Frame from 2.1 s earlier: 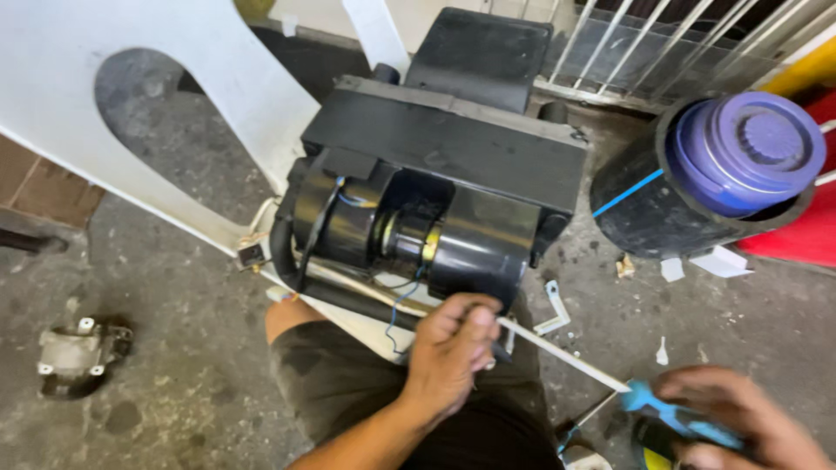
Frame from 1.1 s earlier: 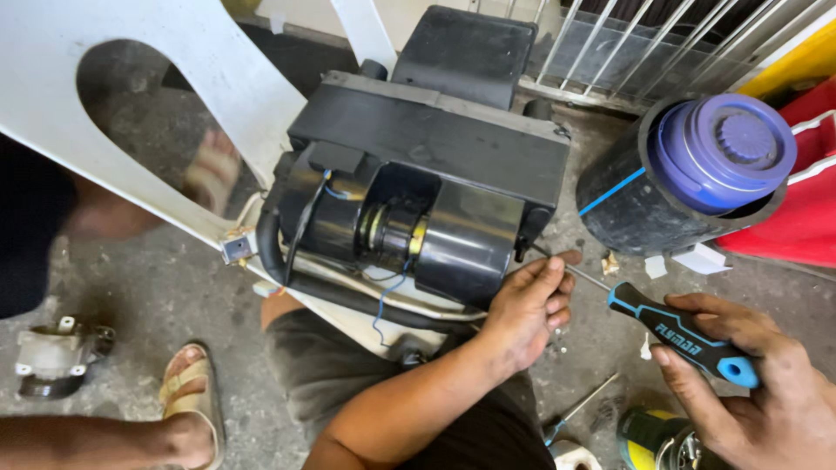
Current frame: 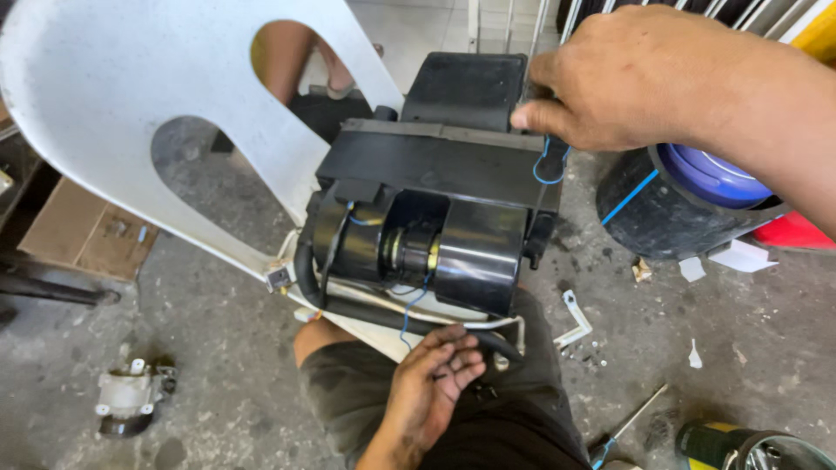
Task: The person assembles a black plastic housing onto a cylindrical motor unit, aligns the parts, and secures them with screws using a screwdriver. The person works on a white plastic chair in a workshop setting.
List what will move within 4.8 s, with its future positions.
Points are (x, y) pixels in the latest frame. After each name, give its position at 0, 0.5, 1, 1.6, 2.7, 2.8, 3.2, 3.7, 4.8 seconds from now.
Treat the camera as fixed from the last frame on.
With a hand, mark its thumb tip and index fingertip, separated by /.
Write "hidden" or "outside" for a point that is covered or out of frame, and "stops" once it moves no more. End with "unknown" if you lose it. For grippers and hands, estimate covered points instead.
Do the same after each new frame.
blue and black screwdriver: (550, 170) (527, 174) (542, 162) (539, 164) (538, 160) (536, 160) (533, 166) (534, 166) (527, 160)
left hand: (446, 344)/(460, 331) (429, 311)/(448, 301) (434, 309)/(447, 293) (427, 304)/(442, 289) (428, 303)/(437, 298) (429, 303)/(438, 299) (432, 304)/(442, 302) (434, 309)/(446, 300) (440, 309)/(448, 297)
right hand: (538, 126)/(542, 85) (506, 148)/(487, 103) (520, 128)/(531, 79) (511, 126)/(512, 79) (516, 129)/(520, 70) (523, 124)/(529, 65) (524, 129)/(533, 70) (520, 119)/(539, 69) (512, 132)/(514, 68)

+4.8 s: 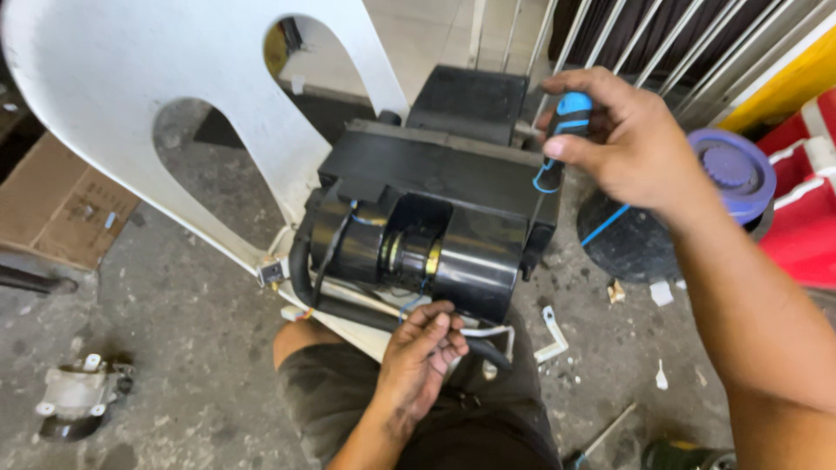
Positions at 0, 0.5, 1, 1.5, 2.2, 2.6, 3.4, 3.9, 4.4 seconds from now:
blue and black screwdriver: (547, 178) (547, 180) (550, 183) (548, 187) (561, 179) (554, 156) (557, 157) (550, 155) (743, 356)
left hand: (441, 318)/(448, 308) (439, 313)/(446, 301) (428, 302)/(445, 300) (443, 300)/(458, 300) (480, 308)/(493, 324) (494, 323)/(507, 337) (508, 314)/(521, 327) (512, 315)/(521, 320) (525, 306)/(535, 314)
right hand: (536, 150)/(542, 90) (534, 146)/(540, 89) (532, 157)/(547, 73) (541, 149)/(547, 93) (537, 159)/(564, 98) (535, 153)/(561, 95) (545, 152)/(575, 91) (546, 146)/(579, 87) outside

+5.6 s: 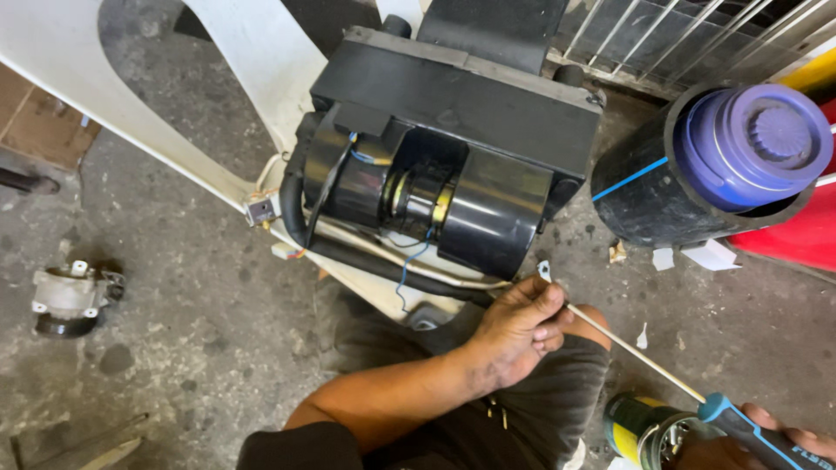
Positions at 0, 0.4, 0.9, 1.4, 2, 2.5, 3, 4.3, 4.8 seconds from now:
blue and black screwdriver: (716, 409) (698, 405) (718, 414) (730, 422) (716, 413) (724, 414) (720, 411) (660, 304) (595, 232)
left hand: (552, 289)/(551, 295) (540, 289)/(546, 299) (550, 295)/(552, 299) (550, 289)/(558, 292) (555, 289)/(557, 290) (548, 288)/(556, 288) (547, 289)/(555, 292) (544, 308)/(559, 306) (590, 122)/(585, 125)
right hand: (795, 437)/(821, 412) (795, 452)/(815, 424) (806, 466)/(815, 433) outside/(814, 438) outside/(808, 435) outside/(803, 435) (805, 435)/(763, 412) (688, 325)/(716, 267) (604, 223)/(635, 116)

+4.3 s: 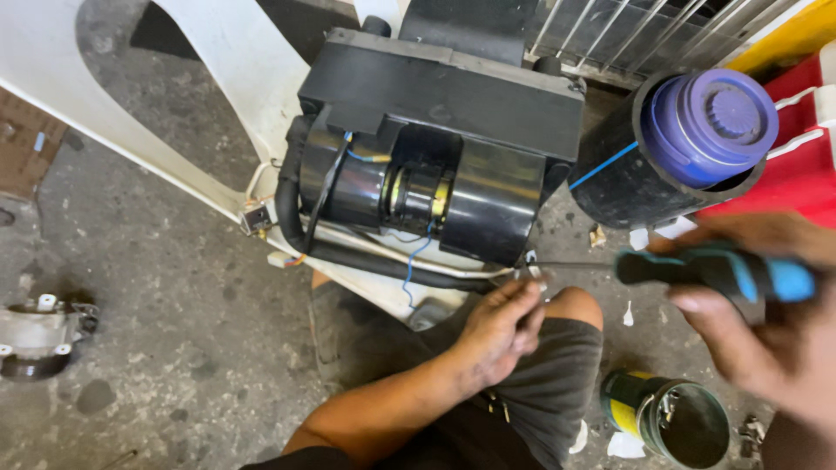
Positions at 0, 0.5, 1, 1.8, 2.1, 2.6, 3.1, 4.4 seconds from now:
blue and black screwdriver: (647, 268) (584, 201) (598, 196) (605, 190) (605, 189) (609, 191) (601, 191) (592, 192)
left hand: (534, 290)/(548, 286) (562, 105)/(557, 109) (564, 115)/(562, 115) (562, 114)/(560, 116) (567, 123)/(561, 132) (566, 124)/(561, 131) (564, 126)/(560, 131) (559, 129)/(556, 137)
right hand: (674, 284)/(694, 227) (593, 192)/(612, 87) (622, 180)/(637, 90) (624, 171)/(646, 79) (617, 170)/(660, 73) (620, 166)/(652, 67) (609, 168)/(642, 80) (607, 166)/(648, 71)

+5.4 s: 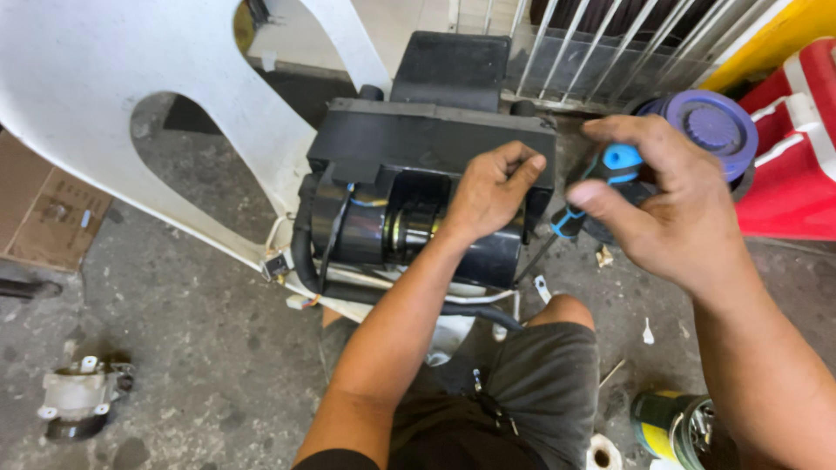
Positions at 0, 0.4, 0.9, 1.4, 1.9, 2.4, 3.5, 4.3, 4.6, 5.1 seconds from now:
blue and black screwdriver: (571, 219) (562, 227) (565, 213) (572, 219) (563, 219) (552, 226) (510, 304) (518, 275) (496, 211) (436, 199)
left hand: (542, 162)/(539, 168) (540, 160)/(538, 167) (541, 159)/(541, 164) (541, 160)/(541, 166) (540, 162)/(541, 166) (504, 137)/(510, 133) (361, 308)/(380, 308) (354, 313)/(378, 291) (350, 314)/(377, 301) (333, 339)/(349, 323)
right hand: (571, 196)/(588, 133) (569, 216)/(574, 147) (566, 190)/(583, 113) (565, 206)/(591, 123) (563, 201)/(583, 128) (556, 196)/(579, 131) (577, 327)/(638, 276) (598, 293)/(603, 253) (563, 199)/(559, 181) (472, 174)/(481, 119)

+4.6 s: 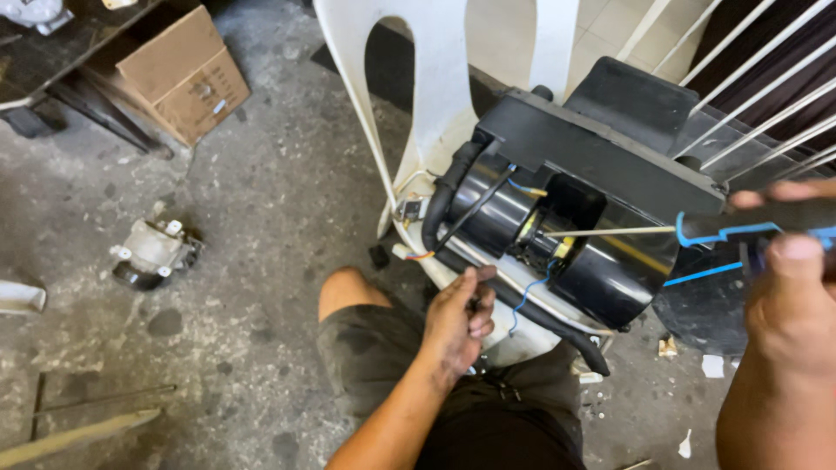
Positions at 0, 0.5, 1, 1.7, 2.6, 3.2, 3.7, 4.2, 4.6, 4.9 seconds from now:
blue and black screwdriver: (695, 230) (636, 197) (582, 183) (561, 165) (565, 168) (572, 165) (570, 162) (566, 162) (568, 165) (561, 164)
left hand: (468, 271)/(491, 272) (436, 286)/(451, 280) (447, 282)/(458, 270) (452, 283)/(450, 266) (431, 270)/(453, 270) (472, 250)/(490, 248) stops
right hand: (787, 242)/(787, 225) (694, 188)/(738, 142) (613, 167)/(631, 89) (568, 115)/(575, 57) (579, 126)/(582, 72) (594, 102)/(616, 84) (573, 98)/(586, 69) (572, 104)/(595, 68) (577, 106)/(589, 64) (570, 113)/(590, 67)

